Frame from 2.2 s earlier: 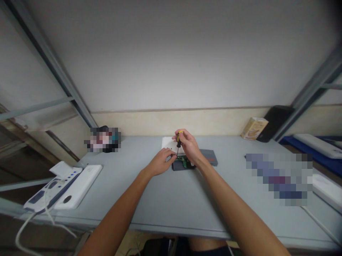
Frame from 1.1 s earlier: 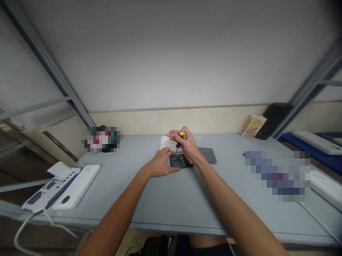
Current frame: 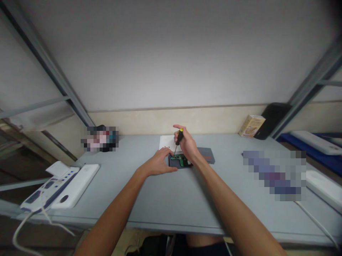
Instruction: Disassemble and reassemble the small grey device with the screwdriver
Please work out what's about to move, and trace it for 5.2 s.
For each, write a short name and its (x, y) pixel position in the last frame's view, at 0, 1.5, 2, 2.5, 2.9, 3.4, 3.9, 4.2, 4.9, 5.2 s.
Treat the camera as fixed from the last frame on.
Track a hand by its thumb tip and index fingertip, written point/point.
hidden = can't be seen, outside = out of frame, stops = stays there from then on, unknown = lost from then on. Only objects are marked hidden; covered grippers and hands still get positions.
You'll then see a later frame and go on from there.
black and yellow screwdriver: (178, 140) (207, 166) (195, 166) (195, 164) (199, 139) (184, 145) (184, 145) (185, 144) (187, 145) (187, 145)
grey device cover: (205, 155) (197, 163) (187, 162) (185, 162) (181, 161) (181, 154) stops
left hand: (177, 170)/(174, 158) (184, 174)/(182, 157) (182, 179)/(181, 150) (180, 174)/(183, 156) (178, 160)/(180, 158) (165, 147)/(170, 148) (166, 150)/(169, 146) (166, 150)/(169, 147) (169, 149)/(170, 148) (169, 149)/(169, 149)
right hand: (182, 128)/(177, 131) (204, 173)/(192, 158) (188, 173)/(181, 157) (187, 165)/(181, 157) (211, 126)/(199, 131) (189, 138)/(184, 144) (189, 139)/(183, 144) (190, 138)/(185, 144) (195, 136)/(188, 143) (195, 136)/(188, 144)

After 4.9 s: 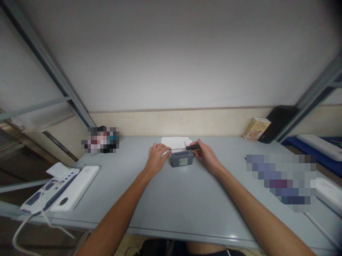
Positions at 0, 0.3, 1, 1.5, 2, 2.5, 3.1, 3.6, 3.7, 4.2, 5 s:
black and yellow screwdriver: (189, 148) (189, 148) (190, 146) (210, 138) (212, 140) (210, 141) (197, 135) (201, 136) (201, 136) (209, 137) (193, 137)
left hand: (170, 152)/(171, 150) (170, 152)/(170, 152) (170, 151)/(172, 151) (174, 155)/(177, 147) (179, 160)/(184, 154) (179, 160)/(184, 155) (181, 161)/(187, 154) (182, 161)/(192, 154) stops
right hand: (198, 139)/(190, 146) (198, 139)/(190, 146) (196, 140)/(191, 143) (223, 128)/(214, 131) (223, 128)/(216, 133) (219, 130)/(213, 134) (202, 125)/(193, 119) (208, 124)/(201, 122) (207, 125)/(204, 123) (216, 125)/(215, 128) (202, 131)/(201, 132)

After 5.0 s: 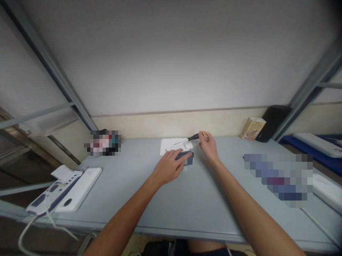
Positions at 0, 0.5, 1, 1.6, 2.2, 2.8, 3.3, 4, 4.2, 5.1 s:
black and yellow screwdriver: (192, 138) (184, 143) (185, 141) (185, 142) (186, 142) (185, 140) (191, 138) (188, 140) stops
left hand: (183, 163)/(191, 153) (160, 147)/(163, 143) (166, 151)/(167, 147) (168, 151)/(169, 150) (168, 151)/(168, 151) (169, 151)/(170, 150) (171, 153)/(177, 154) (175, 158)/(178, 155) stops
right hand: (199, 132)/(199, 133) (190, 139)/(190, 137) (192, 136)/(192, 136) (192, 136)/(192, 136) (192, 136)/(192, 136) (193, 135)/(192, 133) (199, 130)/(197, 127) (195, 133)/(193, 129) (195, 133)/(193, 128) (188, 132)/(192, 133)

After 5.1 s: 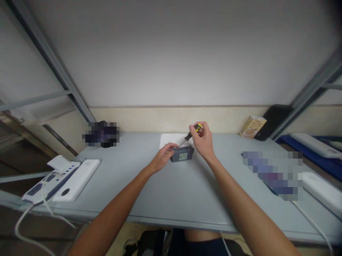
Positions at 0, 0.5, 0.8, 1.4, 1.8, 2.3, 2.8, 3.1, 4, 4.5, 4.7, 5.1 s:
black and yellow screwdriver: (189, 137) (187, 133) (180, 138) (182, 139) (181, 139) (182, 138) (183, 138) (189, 133) (198, 131) (208, 131) (208, 133) (206, 136)
grey device cover: (182, 152) (182, 152) (182, 151) (182, 151) (182, 151) (182, 151) (182, 151) (182, 151) (182, 160) (179, 157) stops
left hand: (174, 151)/(179, 148) (172, 150)/(176, 148) (160, 144)/(165, 145) (163, 147)/(165, 145) (164, 146)/(165, 147) (165, 145)/(164, 146) (166, 146)/(166, 147) (170, 146)/(170, 141) (178, 162)/(177, 148) (174, 150)/(176, 151) (172, 147)/(174, 155) (178, 156)/(179, 149)
right hand: (190, 126)/(193, 127) (196, 128)/(193, 128) (185, 136)/(185, 134) (187, 135)/(185, 134) (187, 134)/(185, 134) (188, 133)/(186, 134) (190, 134)/(187, 133) (197, 128)/(195, 129) (206, 126)/(203, 127) (219, 121)/(214, 126) (216, 122)/(213, 127) (213, 123)/(210, 128)

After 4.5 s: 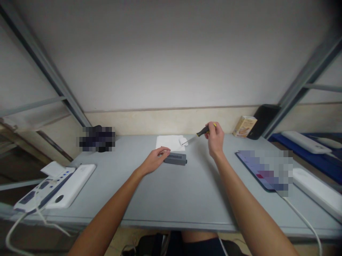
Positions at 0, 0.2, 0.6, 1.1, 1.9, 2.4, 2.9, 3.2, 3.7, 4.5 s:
black and yellow screwdriver: (201, 132) (200, 134) (198, 137) (190, 136) (186, 140) (175, 142) (175, 142) (175, 140) stops
left hand: (169, 152)/(171, 153) (167, 149)/(169, 157) (173, 158)/(173, 151) (175, 160)/(175, 154) (177, 161)/(176, 147) (158, 146)/(159, 142) (159, 149)/(159, 146) (159, 149)/(160, 146) (158, 147)/(159, 148) (159, 146)/(159, 146)
right hand: (210, 122)/(206, 127) (207, 123)/(205, 128) (204, 125)/(202, 130) (196, 128)/(189, 121) (191, 130)/(190, 135) (181, 138)/(180, 138) (181, 138)/(180, 137) (182, 136)/(180, 136) (183, 135)/(181, 135) (184, 134)/(181, 135)

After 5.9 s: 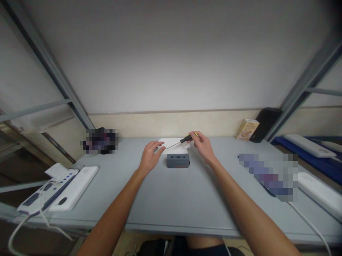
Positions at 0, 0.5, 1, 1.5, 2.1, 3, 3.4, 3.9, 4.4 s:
black and yellow screwdriver: (184, 140) (186, 141) (182, 142) (173, 139) (196, 138) (202, 158) (201, 156) (202, 154) (200, 149)
left hand: (164, 147)/(165, 146) (169, 154)/(170, 156) (170, 155)/(170, 156) (170, 155)/(169, 156) (173, 160)/(171, 154) (176, 164)/(178, 161) (183, 187)/(185, 182) (187, 182)/(186, 181) (184, 166)/(184, 167)
right hand: (191, 133)/(188, 135) (193, 132)/(190, 134) (187, 136)/(183, 129) (176, 134)/(172, 125) (202, 130)/(201, 136) (201, 142)/(203, 147) (201, 143)/(202, 147) (204, 141)/(204, 146) (204, 139)/(203, 143)

